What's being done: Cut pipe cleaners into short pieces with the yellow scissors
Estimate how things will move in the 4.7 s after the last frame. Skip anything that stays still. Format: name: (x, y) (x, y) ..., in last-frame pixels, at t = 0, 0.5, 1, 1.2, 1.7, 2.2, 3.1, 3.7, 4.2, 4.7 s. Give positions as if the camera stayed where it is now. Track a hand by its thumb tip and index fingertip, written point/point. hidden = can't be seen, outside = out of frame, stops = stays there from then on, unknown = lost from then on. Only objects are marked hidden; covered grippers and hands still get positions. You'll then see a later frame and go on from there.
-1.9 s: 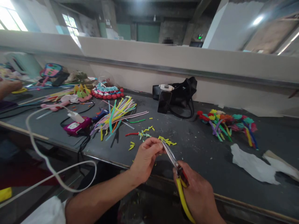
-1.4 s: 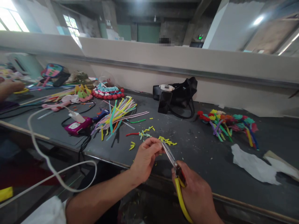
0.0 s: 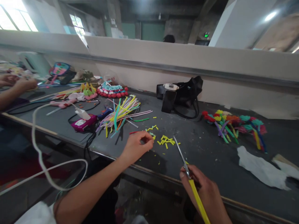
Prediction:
yellow-handled scissors: (189, 177) (192, 179) (210, 173) (217, 169) (204, 163) (197, 162) (191, 164) (188, 173) stops
short yellow pipe cleaner piece: (153, 138) (136, 142) hidden hidden hidden hidden hidden hidden hidden hidden
short yellow pipe cleaner piece: (187, 163) (187, 163) (187, 163) (187, 163) (187, 156) (184, 159) (179, 159) (170, 141) stops
left hand: (152, 142)/(152, 143) (132, 141)/(133, 143) (163, 149)/(167, 148) (186, 162)/(192, 157) (186, 156)/(185, 160) (187, 160)/(182, 162) (183, 162)/(177, 163) (171, 142)/(169, 143) (171, 142)/(168, 145) (172, 143)/(169, 146)
right hand: (182, 173)/(181, 173) (184, 176)/(183, 174) (199, 166)/(199, 163) (203, 162)/(204, 159) (191, 157)/(194, 151) (188, 156)/(189, 148) (184, 157)/(185, 147) (185, 169)/(185, 162) (186, 171)/(184, 164) (187, 172)/(184, 165)

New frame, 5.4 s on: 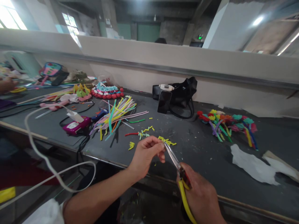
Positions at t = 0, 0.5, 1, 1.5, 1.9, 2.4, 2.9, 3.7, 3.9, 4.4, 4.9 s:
yellow-handled scissors: (181, 175) (180, 176) (188, 173) (184, 172) (188, 166) (183, 177) (179, 174) (177, 175) (177, 175) (185, 173) (185, 171)
short yellow pipe cleaner piece: (164, 144) (162, 143) (167, 159) (169, 168) (173, 167) (164, 149) (163, 142) (162, 143) (163, 143) (169, 153) (170, 169)
left hand: (165, 144)/(163, 147) (164, 144)/(162, 147) (168, 163)/(166, 163) (169, 172)/(167, 174) (168, 171)/(169, 173) (166, 151)/(164, 154) (165, 144)/(163, 146) (165, 143)/(163, 146) (165, 144)/(163, 147) (171, 156)/(169, 157) (170, 178)/(167, 178)
right hand: (182, 175)/(178, 168) (180, 174)/(176, 169) (176, 166)/(176, 161) (173, 167)/(173, 158) (178, 162)/(178, 154) (176, 168)/(178, 161) (177, 172)/(176, 165) (175, 173)/(174, 166) (177, 174)/(174, 167) (176, 167)/(176, 164) (174, 167)/(174, 157)

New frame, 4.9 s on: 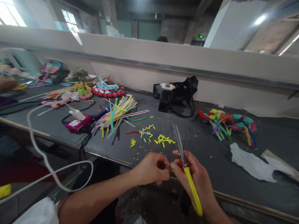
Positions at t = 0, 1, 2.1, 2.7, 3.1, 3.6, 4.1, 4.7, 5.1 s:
yellow-handled scissors: (186, 168) (188, 163) (182, 172) (182, 173) (185, 175) (187, 176) (186, 176) (187, 176) (188, 170)
short yellow pipe cleaner piece: (171, 166) (174, 164) (167, 141) (168, 141) (167, 144) (139, 136) (133, 143) hidden hidden
left hand: (171, 174)/(168, 174) (171, 168)/(171, 169) (169, 143)/(166, 145) (169, 144)/(166, 145) (169, 147)/(166, 149) (137, 140)/(139, 141) (133, 139)/(132, 141) (151, 140)/(150, 143) (160, 138)/(159, 140)
right hand: (174, 164)/(174, 155) (178, 160)/(178, 150) (178, 169)/(178, 162) (180, 171)/(178, 166) (177, 169)/(175, 171) (177, 172)/(177, 174) (177, 173)/(176, 174) (177, 173)/(176, 173) (176, 167)/(176, 162)

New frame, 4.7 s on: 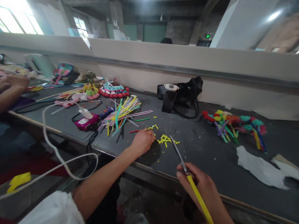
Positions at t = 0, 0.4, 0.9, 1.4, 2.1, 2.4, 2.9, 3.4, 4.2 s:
yellow-handled scissors: (188, 175) (190, 170) (193, 159) (189, 163) (193, 161) (194, 162) (197, 170) (192, 174) (194, 165)
short yellow pipe cleaner piece: hidden (161, 137) (177, 153) (178, 158) (179, 155) (171, 148) hidden hidden hidden
left hand: (154, 140)/(153, 142) (162, 137)/(162, 139) (178, 152)/(176, 153) (178, 157)/(181, 158) (179, 156)/(176, 156) (171, 147)/(168, 149) (137, 140)/(138, 141) (159, 140)/(158, 142) (177, 166)/(178, 167)
right hand: (178, 172)/(178, 172) (178, 166)/(178, 162) (182, 155)/(183, 146) (183, 160)/(183, 148) (180, 158)/(185, 147) (183, 158)/(185, 149) (186, 165)/(188, 158) (182, 171)/(184, 163) (184, 161)/(186, 152)

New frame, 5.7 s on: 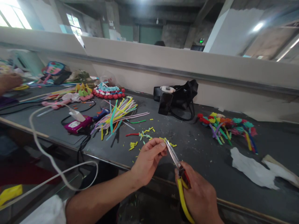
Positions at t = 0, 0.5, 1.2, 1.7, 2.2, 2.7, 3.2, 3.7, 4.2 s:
yellow-handled scissors: (180, 174) (180, 174) (178, 174) (183, 175) (193, 170) (191, 170) (182, 174) stops
short yellow pipe cleaner piece: (165, 141) (165, 142) (164, 142) (167, 145) (176, 165) (173, 164) (165, 143) stops
left hand: (167, 144)/(166, 147) (166, 144)/(165, 148) (165, 144)/(164, 146) (168, 146)/(166, 150) (172, 167)/(173, 170) (174, 169)/(172, 168) (167, 147)/(164, 148) (168, 147)/(166, 148) (168, 149)/(166, 150)
right hand: (180, 173)/(180, 164) (182, 175)/(179, 164) (179, 174)/(176, 165) (176, 169)/(176, 168) (181, 164)/(184, 155) (179, 164)/(180, 155) (180, 172)/(179, 165) (181, 173)/(179, 166) (180, 176)/(178, 167)

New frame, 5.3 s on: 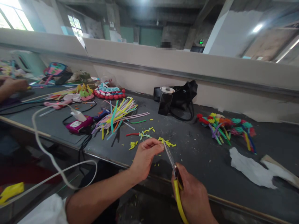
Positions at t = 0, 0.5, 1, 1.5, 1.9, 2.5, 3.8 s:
yellow-handled scissors: (176, 177) (178, 176) (188, 169) (189, 171) (186, 175) (178, 179) (178, 180)
short yellow pipe cleaner piece: (163, 142) (164, 145) (172, 165) (171, 169) (167, 150) (163, 141) (165, 144)
left hand: (165, 147)/(163, 148) (165, 147)/(163, 149) (168, 166)/(168, 170) (168, 169)/(170, 170) (166, 153)/(166, 154) (166, 145)/(164, 148) (167, 147)/(166, 149)
right hand: (177, 175)/(174, 166) (175, 172)/(173, 170) (177, 162)/(179, 153) (177, 164)/(177, 155) (177, 168)/(177, 161) (175, 173)/(175, 168) (176, 177)/(173, 171)

